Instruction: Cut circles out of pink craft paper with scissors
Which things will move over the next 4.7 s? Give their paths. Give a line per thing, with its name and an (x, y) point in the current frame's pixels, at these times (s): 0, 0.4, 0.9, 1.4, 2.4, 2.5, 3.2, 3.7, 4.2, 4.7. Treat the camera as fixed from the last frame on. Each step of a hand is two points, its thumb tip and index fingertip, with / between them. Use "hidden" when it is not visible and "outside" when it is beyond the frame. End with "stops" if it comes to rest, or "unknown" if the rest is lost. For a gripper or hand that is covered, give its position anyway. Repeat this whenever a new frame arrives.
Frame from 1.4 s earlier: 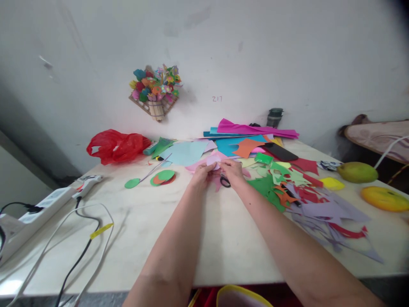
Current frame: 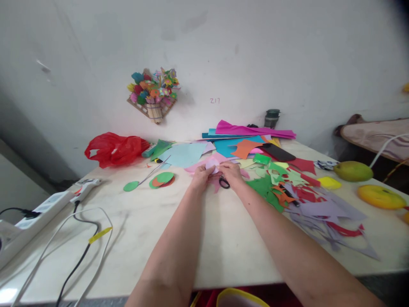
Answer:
black-handled scissors: (223, 181) (223, 181) (221, 177) (228, 167) (221, 172) (221, 172) (220, 172) (220, 171) (223, 171) (226, 172)
lavender paper circle: (213, 165) (208, 163) (205, 164) (204, 163) (205, 163) stops
left hand: (218, 166)/(216, 166) (212, 161)/(211, 162) (208, 161)/(208, 162) (208, 160)/(207, 162) (208, 161)/(207, 163) (208, 161)/(208, 163) (210, 161)/(209, 163) (209, 162)/(208, 163) (209, 163)/(208, 163) (211, 164)/(210, 165)
right hand: (217, 166)/(217, 169) (228, 173)/(228, 172) (224, 180)/(224, 177) (222, 169)/(224, 165) (213, 172)/(219, 175) (213, 172)/(219, 176) (212, 172)/(218, 175) (213, 175)/(218, 175) (216, 174)/(224, 174) (220, 172)/(226, 176)

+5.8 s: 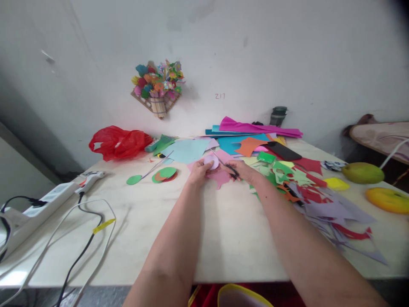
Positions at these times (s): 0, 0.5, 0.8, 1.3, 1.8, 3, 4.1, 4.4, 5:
left hand: (216, 162)/(215, 162) (216, 162)/(215, 162) (216, 162)/(215, 162) (215, 162)/(215, 162) (215, 162)/(215, 163) (213, 165)/(214, 164) (216, 167)/(218, 168) stops

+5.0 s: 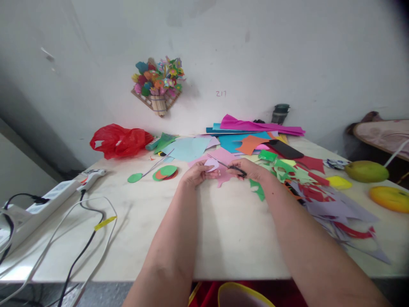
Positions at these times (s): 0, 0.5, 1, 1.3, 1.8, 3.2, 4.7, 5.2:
black-handled scissors: (231, 168) (233, 168) (231, 168) (231, 168) (234, 169) (230, 176) (223, 172) (232, 171)
left hand: (214, 168)/(214, 165) (215, 169)/(214, 166) (215, 171)/(217, 167) (215, 171)/(217, 167) (215, 172)/(218, 169) (222, 171)/(223, 170) (215, 160)/(213, 162) (215, 160)/(214, 162)
right hand: (225, 175)/(230, 173) (226, 176)/(231, 174) (225, 176)/(231, 174) (226, 176)/(230, 174) (229, 176)/(229, 175) (223, 164)/(225, 168) (225, 176)/(227, 171) (230, 173)/(231, 166)

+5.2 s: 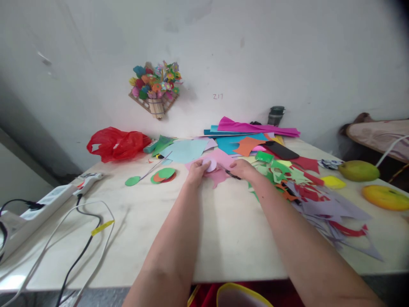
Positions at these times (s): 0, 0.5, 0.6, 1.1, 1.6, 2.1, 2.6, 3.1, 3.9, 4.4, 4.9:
black-handled scissors: (230, 173) (232, 164) (231, 165) (228, 168) (228, 169) stops
right hand: (228, 175)/(229, 167) (225, 167)/(230, 169) (225, 168)/(231, 171) (222, 173)/(229, 174) (223, 174)/(230, 176) (223, 175)/(230, 175) (223, 175)/(230, 175) (222, 177)/(229, 175) (225, 176)/(229, 175) stops

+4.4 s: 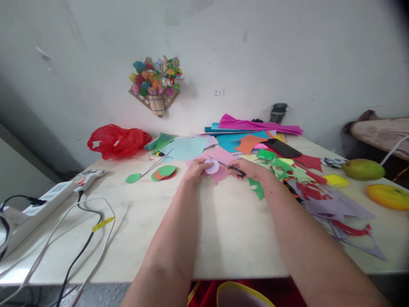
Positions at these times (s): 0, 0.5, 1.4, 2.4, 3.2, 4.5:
black-handled scissors: (231, 168) (231, 168) (229, 166) (227, 178) stops
left hand: (215, 164)/(211, 165) (214, 164)/(211, 165) (214, 161)/(212, 165) (212, 154)/(210, 165) (159, 166)/(153, 165) (175, 166)/(172, 165)
right hand: (226, 175)/(230, 173) (227, 175)/(228, 173) (227, 172)/(230, 171) (217, 160)/(222, 165) (217, 164)/(220, 169) (216, 166)/(219, 171)

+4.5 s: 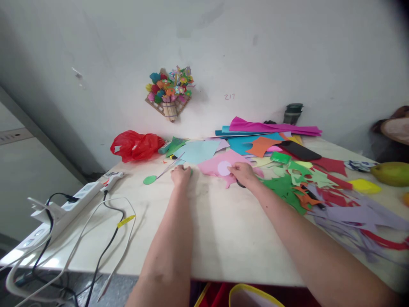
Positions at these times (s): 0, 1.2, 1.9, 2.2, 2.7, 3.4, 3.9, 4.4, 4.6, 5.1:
black-handled scissors: (240, 182) (240, 182) (238, 178) (237, 177) (235, 169) (247, 156) (230, 165) (232, 160) (232, 157) (238, 158)
lavender paper circle: (224, 168) (226, 166) (215, 182) stops
pink paper sheet: (217, 164) (220, 165) (228, 161) (227, 162) (226, 162) (229, 150) (228, 155) (225, 152) (225, 152) (229, 155)
left hand: (188, 168)/(185, 167) (211, 172)/(212, 168) (213, 170)/(214, 167) (213, 170)/(214, 166) (213, 172)/(215, 164) (219, 161)/(218, 149) (211, 155)/(215, 151) (216, 161)/(219, 162) (217, 172)/(214, 172) (218, 180)/(211, 177)
right hand: (228, 168)/(231, 173) (230, 166)/(234, 171) (225, 171)/(226, 174) (236, 174)/(237, 170) (239, 176)/(238, 170) (246, 166)/(242, 159) (225, 171)/(221, 161) (225, 167)/(223, 152) (227, 164)/(223, 149) (232, 163)/(228, 153)

